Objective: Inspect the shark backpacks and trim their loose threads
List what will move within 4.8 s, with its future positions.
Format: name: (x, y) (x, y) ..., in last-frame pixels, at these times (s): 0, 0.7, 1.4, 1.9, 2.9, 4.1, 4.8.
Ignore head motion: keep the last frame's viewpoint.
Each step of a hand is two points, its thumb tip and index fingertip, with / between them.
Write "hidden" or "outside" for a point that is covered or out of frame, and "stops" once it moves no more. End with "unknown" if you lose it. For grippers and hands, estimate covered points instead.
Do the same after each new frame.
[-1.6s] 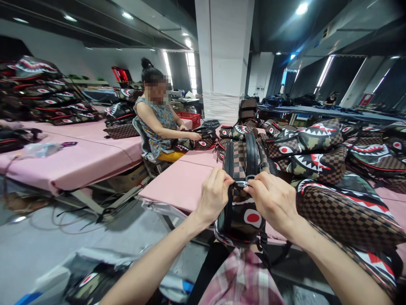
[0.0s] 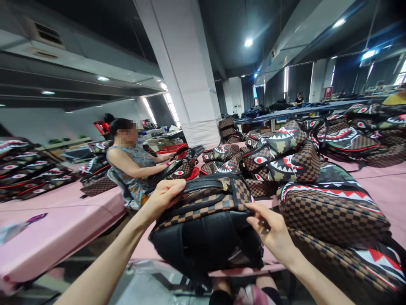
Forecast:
checkered camo shark backpack: (206, 227) (216, 244) (197, 260) (200, 248) (191, 231) (161, 261) (153, 267)
small metal thread snips: (263, 223) (194, 247) (231, 220) (257, 205) (237, 198) (156, 232) (141, 241)
left hand: (186, 183)/(181, 195) (200, 179)/(201, 188) (186, 200)/(192, 203) (182, 190)/(174, 207) (206, 254)/(204, 226) unknown
right hand: (252, 217)/(246, 207) (204, 226)/(198, 223) (242, 209)/(236, 210) (252, 199)/(256, 201) (236, 196)/(236, 198) (159, 228)/(168, 224) (138, 247)/(157, 242)

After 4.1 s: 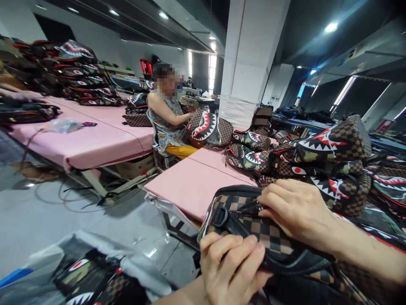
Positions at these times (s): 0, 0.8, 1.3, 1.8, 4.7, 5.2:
checkered camo shark backpack: (266, 241) (266, 246) (268, 249) (268, 249) (281, 272) (282, 290)
small metal thread snips: (252, 207) (250, 212) (249, 213) (250, 214) (290, 268) (288, 283)
right hand: (263, 207)/(264, 205) (262, 221)/(262, 221) (264, 219)/(262, 217) (263, 222)/(264, 221) outside outside

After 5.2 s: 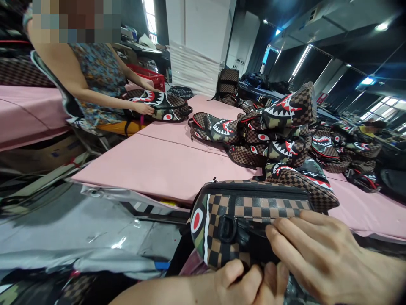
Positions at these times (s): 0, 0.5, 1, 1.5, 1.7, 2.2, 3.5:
small metal thread snips: (259, 226) (257, 227) (259, 229) (261, 228) (266, 217) (259, 224) (264, 226)
right hand: (286, 249)/(276, 248) (283, 258)/(274, 251) (286, 259)/(278, 259) (289, 245)/(280, 252) (282, 229)/(279, 231) (275, 228)/(277, 233) (293, 240)/(286, 248)

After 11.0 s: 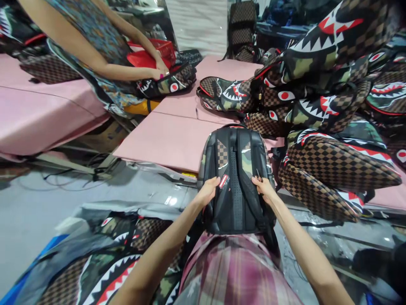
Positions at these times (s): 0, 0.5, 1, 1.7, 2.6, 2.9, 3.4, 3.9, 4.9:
small metal thread snips: (258, 176) (232, 175) (235, 193) (282, 173) (229, 216) (242, 178) (235, 176) (245, 170) (276, 184)
right hand: (251, 177)/(256, 183) (233, 175)/(229, 170) (231, 199)/(227, 199) (281, 174)/(279, 176) (224, 209)/(223, 213) (237, 179)/(235, 180) (234, 177)/(234, 174) (241, 170)/(243, 166) (265, 182)/(267, 179)

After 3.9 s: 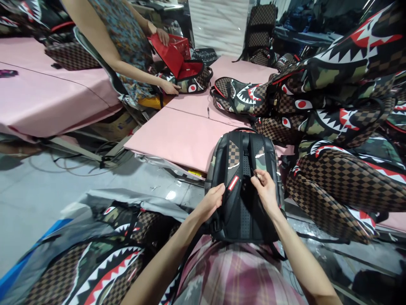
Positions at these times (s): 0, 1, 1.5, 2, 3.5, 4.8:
small metal thread snips: (258, 178) (286, 195) (284, 197) (273, 194) (279, 197) hidden
right hand: (254, 178)/(256, 174) (276, 192)/(277, 189) (276, 200)/(272, 200) (267, 197)/(272, 203) (272, 197)/(275, 202) unknown

